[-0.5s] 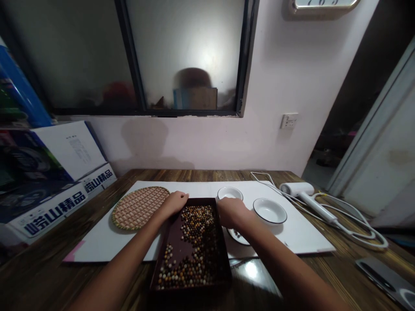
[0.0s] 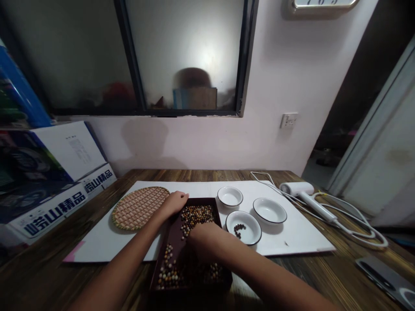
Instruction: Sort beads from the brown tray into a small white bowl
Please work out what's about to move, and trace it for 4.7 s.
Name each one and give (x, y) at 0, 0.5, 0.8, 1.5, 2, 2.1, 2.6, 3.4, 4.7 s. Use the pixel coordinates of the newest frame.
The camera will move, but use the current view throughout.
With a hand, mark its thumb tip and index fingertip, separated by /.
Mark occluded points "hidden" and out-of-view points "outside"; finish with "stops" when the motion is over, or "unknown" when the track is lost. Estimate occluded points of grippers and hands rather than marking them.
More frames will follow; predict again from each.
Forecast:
left hand: (188, 194)/(186, 202) (188, 194)/(186, 203) (188, 194)/(185, 203) (189, 194)/(186, 202) (188, 194)/(186, 198) (192, 199)/(189, 202) (196, 204)/(192, 206) stops

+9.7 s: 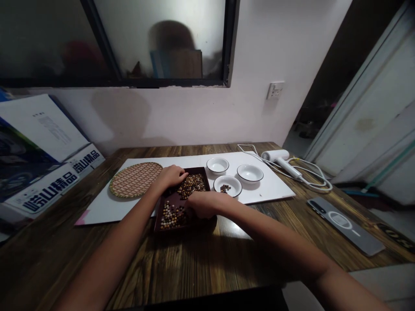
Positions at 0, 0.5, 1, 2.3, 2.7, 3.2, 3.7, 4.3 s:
right hand: (201, 214)/(196, 220) (221, 184)/(216, 185) (199, 210)/(190, 214) (227, 180)/(225, 173) (203, 225)/(208, 224) (198, 229)/(206, 227) (201, 218)/(210, 222) (218, 186)/(216, 187)

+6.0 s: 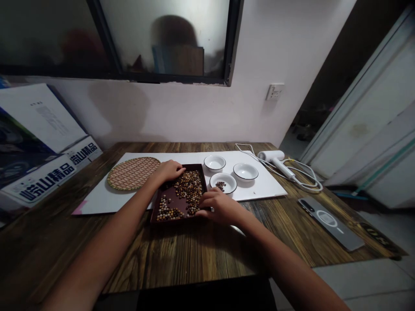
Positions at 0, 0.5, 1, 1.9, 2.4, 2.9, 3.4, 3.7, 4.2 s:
right hand: (195, 215)/(199, 213) (210, 187)/(212, 185) (192, 219)/(203, 218) (191, 222)/(195, 218) (192, 221)/(191, 215) (191, 223)/(199, 221) (192, 220)/(196, 216) (193, 215)/(197, 211) (213, 186)/(219, 194)

